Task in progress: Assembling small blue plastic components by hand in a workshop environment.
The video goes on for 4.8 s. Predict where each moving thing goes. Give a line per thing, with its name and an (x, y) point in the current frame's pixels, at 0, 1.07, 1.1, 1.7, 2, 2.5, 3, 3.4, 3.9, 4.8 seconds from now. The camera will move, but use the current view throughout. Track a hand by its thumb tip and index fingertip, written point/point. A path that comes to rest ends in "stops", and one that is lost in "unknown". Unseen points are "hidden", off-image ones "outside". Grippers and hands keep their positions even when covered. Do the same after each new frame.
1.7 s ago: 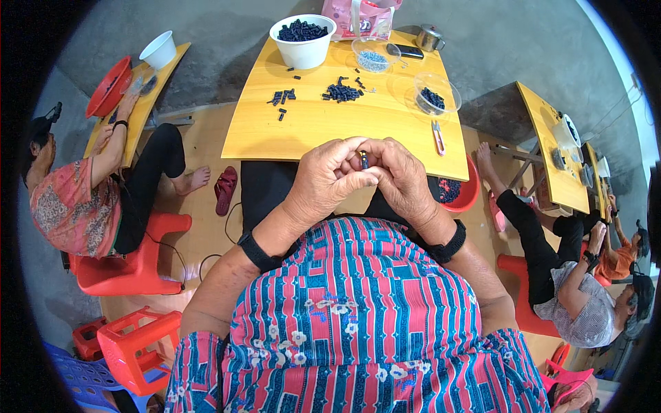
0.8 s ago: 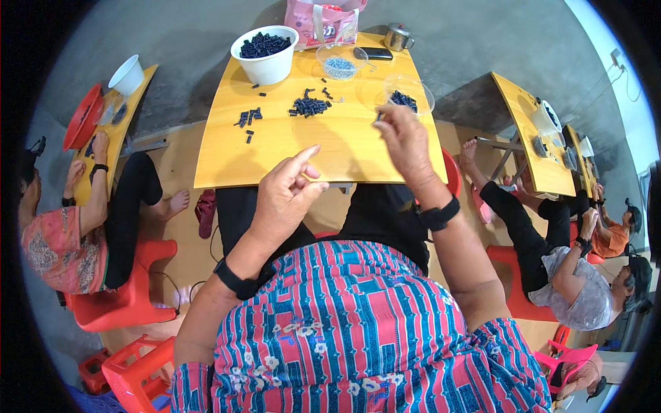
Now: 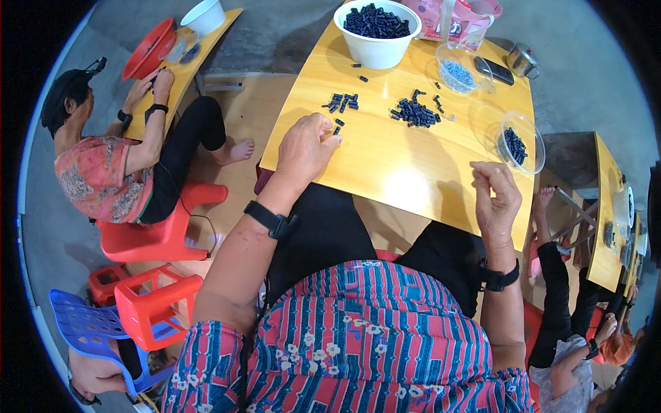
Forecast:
dark blue plastic tube: (337, 130) (417, 198) (418, 199) (424, 193) (419, 182) (414, 162) (413, 164) (413, 164) (416, 178) (415, 170)
left hand: (334, 141)/(327, 130) (409, 197)/(411, 188) (410, 197)/(411, 188) (412, 196)/(416, 187) (409, 186)/(414, 181) (408, 178)/(412, 168) (408, 179)/(411, 170) (408, 174)/(410, 165) (410, 183)/(411, 166) (412, 175)/(412, 159)
right hand: (481, 175)/(476, 167) (420, 192)/(417, 190) (420, 193)/(416, 191) (423, 194)/(422, 193) (458, 163)/(456, 156) (448, 122)/(447, 120) (447, 129)/(447, 126) (432, 160)/(431, 153) (424, 182)/(421, 175) (426, 175)/(413, 166)

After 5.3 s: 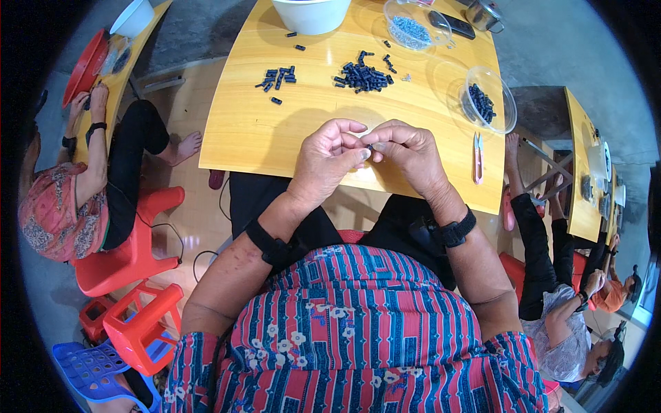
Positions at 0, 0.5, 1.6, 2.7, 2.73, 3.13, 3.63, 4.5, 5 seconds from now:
dark blue plastic tube: (368, 147) (370, 149) (363, 148) (354, 146) (354, 146) (353, 140) (352, 140) (363, 186) (374, 226)
small dark plastic insert: hidden hidden hidden (380, 95) (380, 95) (377, 96) (375, 106) (375, 187) (392, 224)
left hand: (366, 150)/(363, 130) (365, 154)/(361, 133) (358, 148)/(355, 129) (354, 151)/(352, 141) (355, 151)/(352, 141) (352, 146)/(351, 138) (351, 146)/(351, 138) (356, 193)/(360, 174) (366, 234)/(371, 205)
right hand: (375, 147)/(364, 142) (375, 150)/(366, 131) (367, 157)/(368, 142) (386, 98)/(387, 94) (387, 99)/(388, 95) (387, 101)/(389, 95) (379, 107)/(382, 104) (382, 183)/(372, 177) (403, 219)/(396, 214)

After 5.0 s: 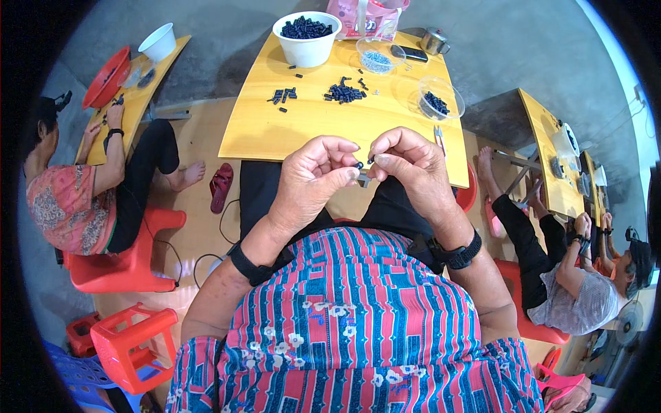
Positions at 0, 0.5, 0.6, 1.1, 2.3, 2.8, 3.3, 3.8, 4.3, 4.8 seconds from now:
dark blue plastic tube: (358, 165) (361, 165) (361, 164) (361, 163) (348, 140) (351, 133) (351, 129) (353, 130) (354, 137) (358, 134)
left hand: (353, 172)/(354, 150) (355, 171)/(357, 148) (355, 170)/(357, 148) (355, 168)/(354, 148) (339, 145)/(335, 129) (344, 134)/(342, 124) (347, 130)/(343, 121) (351, 128)/(349, 120) (360, 146)/(354, 133) (359, 141)/(355, 128)
right hand: (378, 156)/(373, 153) (376, 160)/(373, 155) (374, 159)/(372, 154) (371, 159)/(369, 153) (348, 156)/(350, 133) (348, 144)/(353, 122) (351, 139)/(354, 122) (352, 138)/(354, 121) (355, 143)/(353, 131) (356, 141)/(355, 130)

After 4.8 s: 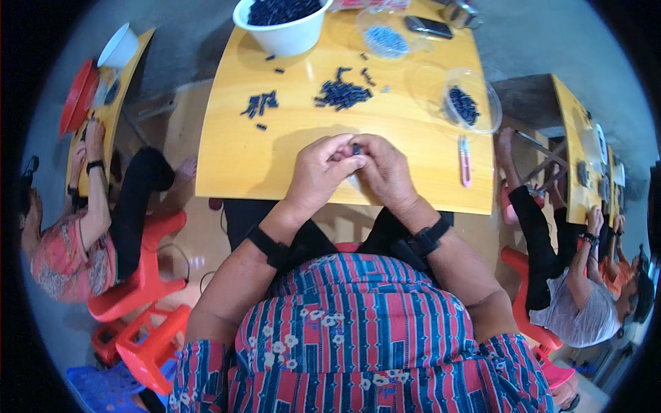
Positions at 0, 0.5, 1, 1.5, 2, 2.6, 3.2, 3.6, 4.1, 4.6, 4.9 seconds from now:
dark blue plastic tube: (356, 150) (479, 96) hidden hidden hidden hidden hidden hidden hidden hidden hidden
dark blue plastic tube: (261, 127) (261, 127) (254, 132) (305, 143) (345, 169) (340, 157) (341, 157) (341, 156) (341, 151) stops
left hand: (358, 161)/(352, 140) (328, 176)/(333, 164) (252, 139)/(254, 124) (301, 149)/(302, 142) (341, 172)/(344, 164) (341, 164)/(343, 157) (342, 164)/(344, 158) (342, 160)/(342, 156) (342, 155)/(343, 149) stops
right hand: (353, 159)/(352, 144) (473, 106)/(479, 92) (417, 130)/(410, 122) (359, 157)/(350, 141) (350, 168)/(346, 161) (391, 99)/(386, 96) (382, 109)/(386, 109) (376, 138)/(380, 134) (372, 140)/(374, 137) (359, 149)/(354, 128) (357, 149)/(350, 127)

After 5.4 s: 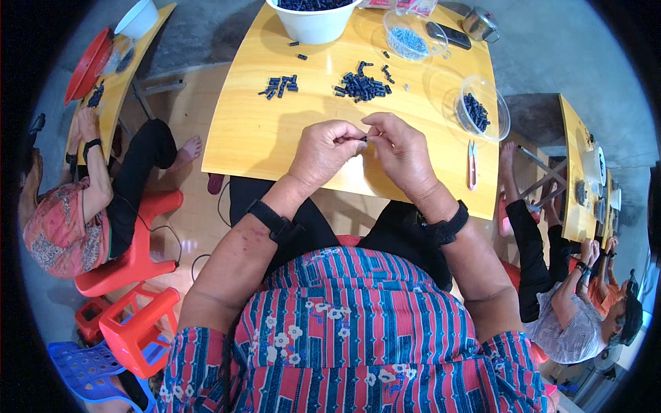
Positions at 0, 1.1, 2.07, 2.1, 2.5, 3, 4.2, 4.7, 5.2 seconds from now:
small dark plastic insert: hidden hidden hidden hidden (375, 118) (365, 128) (365, 131) hidden hidden
right hand: (376, 140)/(368, 123) (379, 128)/(373, 119) (366, 142)/(370, 133) (366, 142)/(370, 133) (376, 126)/(374, 114) (370, 129)/(365, 126) (369, 132)/(363, 128) (370, 137)/(364, 131) (359, 143)/(358, 126)

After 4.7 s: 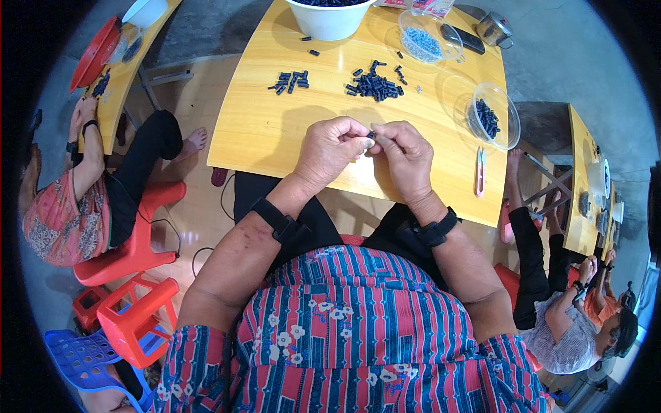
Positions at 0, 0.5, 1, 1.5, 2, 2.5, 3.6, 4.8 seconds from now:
dark blue plastic tube: (371, 135) (370, 129) (369, 134) (371, 132) (373, 132) (371, 136) (487, 111) hidden
left hand: (367, 142)/(367, 138) (367, 133)/(368, 132) (367, 130)/(368, 132) (366, 130)/(365, 121) (368, 130)/(364, 121) (375, 152)/(375, 121) (367, 150)/(367, 118) (373, 161)/(367, 159)
right hand: (380, 137)/(374, 131) (369, 143)/(368, 126) (375, 138)/(374, 123) (372, 143)/(372, 123) (367, 144)/(374, 123) (370, 146)/(373, 126) (483, 120)/(490, 108) (342, 81)/(333, 76)

